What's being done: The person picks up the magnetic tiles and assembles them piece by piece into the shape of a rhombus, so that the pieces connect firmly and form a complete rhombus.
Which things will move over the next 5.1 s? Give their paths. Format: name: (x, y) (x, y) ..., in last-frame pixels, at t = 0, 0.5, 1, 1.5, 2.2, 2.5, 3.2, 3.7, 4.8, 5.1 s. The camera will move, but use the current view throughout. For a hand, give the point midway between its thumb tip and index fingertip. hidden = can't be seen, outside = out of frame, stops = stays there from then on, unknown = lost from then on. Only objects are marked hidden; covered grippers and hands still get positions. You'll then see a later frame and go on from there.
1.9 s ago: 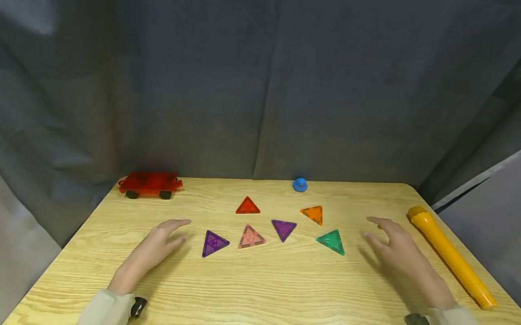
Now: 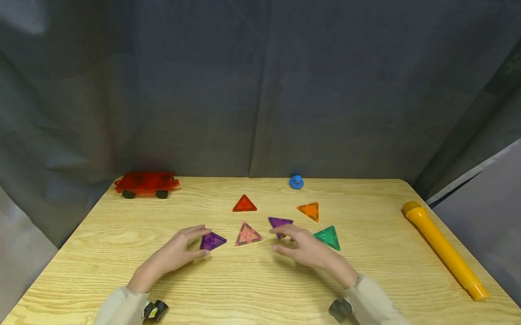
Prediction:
purple triangular magnetic tile: (212, 241) (212, 241) (212, 241) (212, 240) (213, 242) (216, 248) (216, 248) (216, 249) (218, 250) (221, 252)
pink triangular magnetic tile: (247, 236) (247, 236) (247, 235) (248, 238) (251, 247) (252, 250) stops
left hand: (220, 238) (221, 241) (221, 244) (220, 247) (222, 254) (225, 260) (225, 242) (223, 242) (226, 245) (229, 245)
right hand: (278, 237) (265, 239) (262, 243) (265, 247) (271, 257) (272, 259) (261, 244) (260, 243) (261, 249) (261, 250)

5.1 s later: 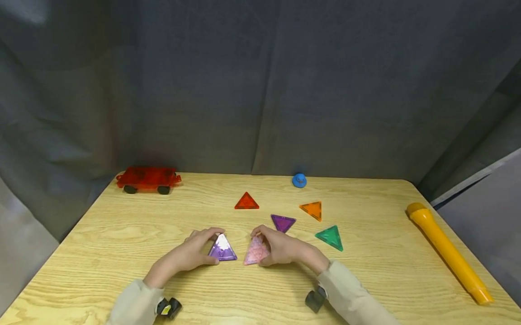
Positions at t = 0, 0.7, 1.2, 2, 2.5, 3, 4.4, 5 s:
purple triangular magnetic tile: (222, 250) (230, 254) (232, 258) (232, 264) (229, 267) stops
pink triangular magnetic tile: (256, 252) (254, 253) (250, 256) (251, 263) (247, 267) stops
red triangular magnetic tile: (247, 202) (247, 202) (247, 202) (247, 202) (247, 202) (247, 202) (245, 205) (243, 215)
left hand: (231, 243) (239, 245) (241, 248) (240, 258) stops
right hand: (263, 248) (260, 247) (255, 248) (257, 256) (254, 261) (254, 259) (256, 213) (257, 224)

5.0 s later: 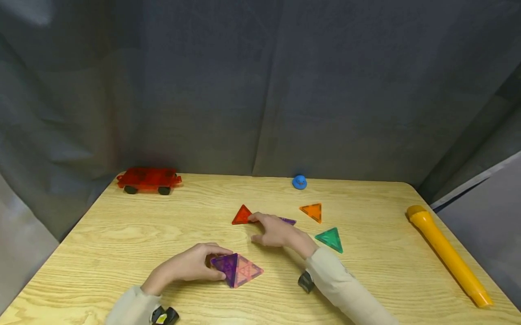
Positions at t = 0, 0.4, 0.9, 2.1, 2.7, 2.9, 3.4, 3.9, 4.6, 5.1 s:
purple triangular magnetic tile: (228, 267) (228, 267) (228, 268) (228, 267) (228, 266) (229, 265) (230, 263) (230, 262) (233, 260) (237, 260)
red triangular magnetic tile: (243, 217) (244, 225) (250, 237) (251, 240) (255, 241) (258, 243) (261, 245) (257, 248) (254, 251) (252, 252)
left hand: (239, 261) (239, 261) (239, 261) (239, 261) (239, 260) (239, 259) (238, 257) (240, 256) (246, 252) (251, 253)
right hand: (257, 225) (260, 235) (267, 251) (257, 236) (261, 237) (264, 238) (267, 241) (262, 245) (259, 247) (255, 250)

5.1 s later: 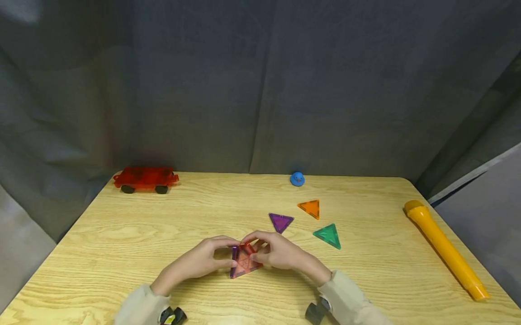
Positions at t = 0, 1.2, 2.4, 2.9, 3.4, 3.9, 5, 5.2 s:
purple triangular magnetic tile: (234, 258) (234, 258) (216, 244) (205, 237) (198, 230) stops
pink triangular magnetic tile: (245, 263) (243, 263) (226, 247) (215, 239) (208, 234) stops
red triangular magnetic tile: (250, 250) (245, 251) (228, 236) (215, 228) (209, 223) stops
purple triangular magnetic tile: (281, 221) (281, 221) (281, 221) (281, 221) (279, 222) (277, 225) (261, 249) (260, 249)
left hand: (249, 251) (248, 251) (232, 236) (221, 229) (214, 223) stops
right hand: (253, 248) (258, 247) (277, 251) (283, 242) (286, 230) (284, 233) (270, 257) (270, 257)

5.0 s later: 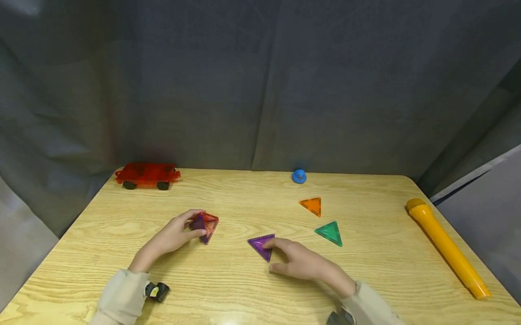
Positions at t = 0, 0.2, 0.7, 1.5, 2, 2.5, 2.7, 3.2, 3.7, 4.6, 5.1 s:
green triangular magnetic tile: (331, 232) (331, 232) (331, 232) (330, 234) (330, 233) (329, 235) (324, 238) (314, 245) (311, 247) (311, 246) (305, 247)
left hand: (214, 219) (214, 219) (221, 213) (260, 244) (263, 250) unknown
right hand: (272, 253) (272, 254) (292, 239) (329, 232) (331, 235) (328, 237) (324, 240) (315, 250) (319, 239) (317, 240) (312, 240)

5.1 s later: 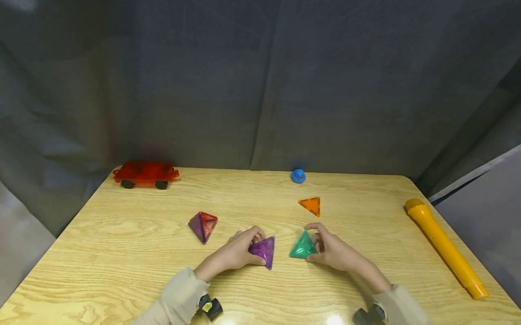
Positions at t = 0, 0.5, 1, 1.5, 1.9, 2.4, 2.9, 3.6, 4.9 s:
green triangular magnetic tile: (304, 247) (291, 255) (288, 253) (289, 255) stops
orange triangular magnetic tile: (312, 205) (312, 205) (312, 205) (312, 205) (312, 205) (312, 205) (312, 205) (312, 205) (309, 226)
left hand: (274, 248) (281, 244) (283, 245) stops
right hand: (311, 240) (299, 248) (295, 246) (296, 249) (295, 252) (295, 252) (307, 234) (318, 221) (315, 246)

